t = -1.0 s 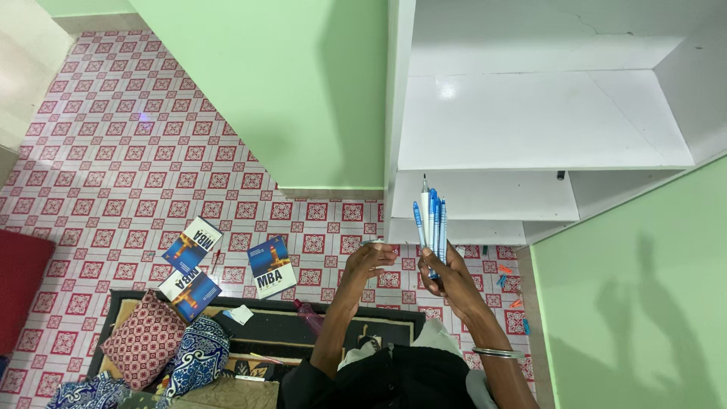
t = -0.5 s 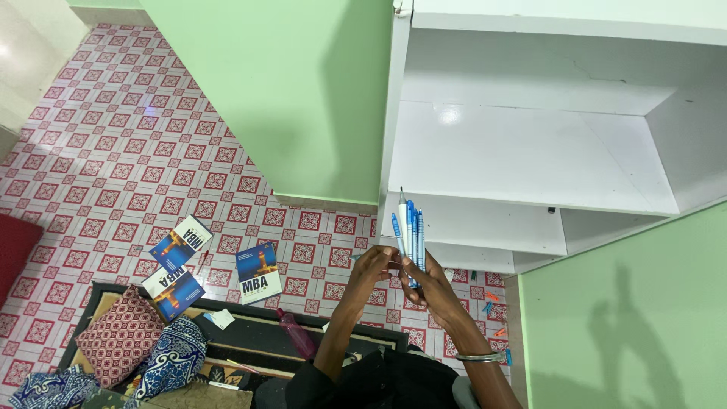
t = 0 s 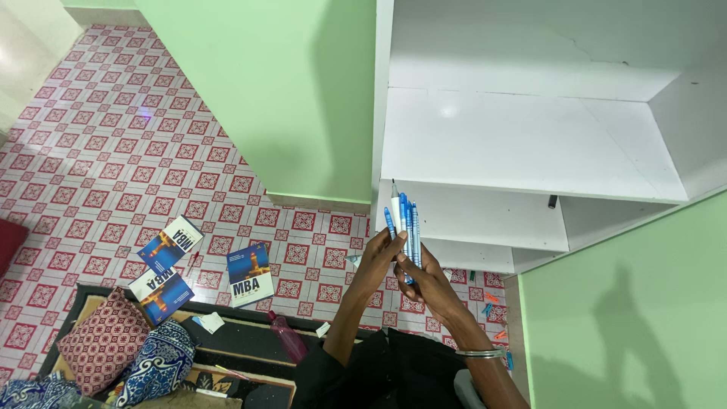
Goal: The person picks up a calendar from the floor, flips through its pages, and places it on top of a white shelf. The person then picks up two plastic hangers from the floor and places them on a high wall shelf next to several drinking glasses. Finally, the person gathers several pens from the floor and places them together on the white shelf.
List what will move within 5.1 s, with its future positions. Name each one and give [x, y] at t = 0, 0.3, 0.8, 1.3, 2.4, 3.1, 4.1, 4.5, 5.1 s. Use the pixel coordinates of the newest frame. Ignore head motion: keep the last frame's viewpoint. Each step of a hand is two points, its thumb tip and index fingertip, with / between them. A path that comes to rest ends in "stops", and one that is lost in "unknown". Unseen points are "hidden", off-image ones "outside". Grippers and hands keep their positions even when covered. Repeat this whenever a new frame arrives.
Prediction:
single blue pen: hidden hidden hidden hidden [426, 238] [434, 266] [386, 275] [366, 279] hidden
left hand: [402, 235]/[407, 244] [394, 246]/[401, 248] [384, 258]/[389, 256] [377, 280]/[382, 277] [403, 343]/[407, 342] [381, 379]/[389, 383] [380, 347]/[383, 345] [356, 364]/[356, 360] [414, 357]/[402, 345]
right hand: [400, 254]/[394, 251] [402, 264]/[397, 259] [395, 241]/[395, 245] [399, 216]/[422, 217] [434, 269]/[426, 281] [440, 261]/[434, 269] [392, 294]/[390, 296] [366, 350]/[361, 359] [411, 332]/[393, 347]

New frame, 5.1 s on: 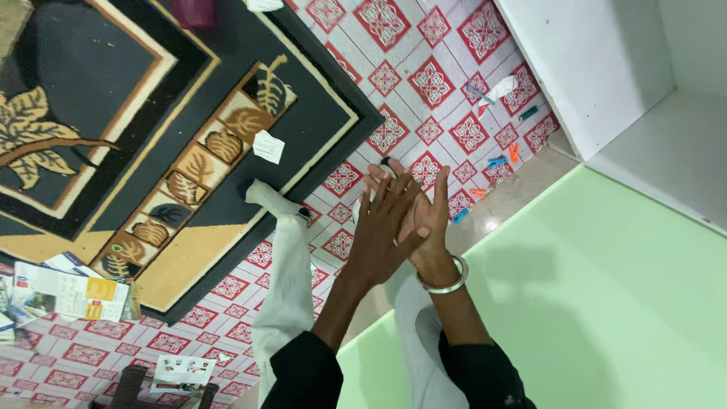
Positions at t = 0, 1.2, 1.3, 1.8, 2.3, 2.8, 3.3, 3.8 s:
single blue pen: hidden [450, 131] [465, 126] hidden hidden hidden outside outside
left hand: [427, 227]/[416, 181] [449, 195]/[433, 167] [474, 216]/[458, 177] [453, 269]/[438, 218] [296, 276]/[286, 230] [199, 321]/[199, 225] [164, 263]/[153, 199] [182, 268]/[178, 186]
right hand: [450, 174]/[390, 163] [455, 130]/[448, 128] [475, 124]/[466, 120] [541, 118]/[518, 101] [349, 193]/[333, 183] [210, 247]/[193, 204] [184, 222]/[168, 194] [219, 212]/[200, 188]

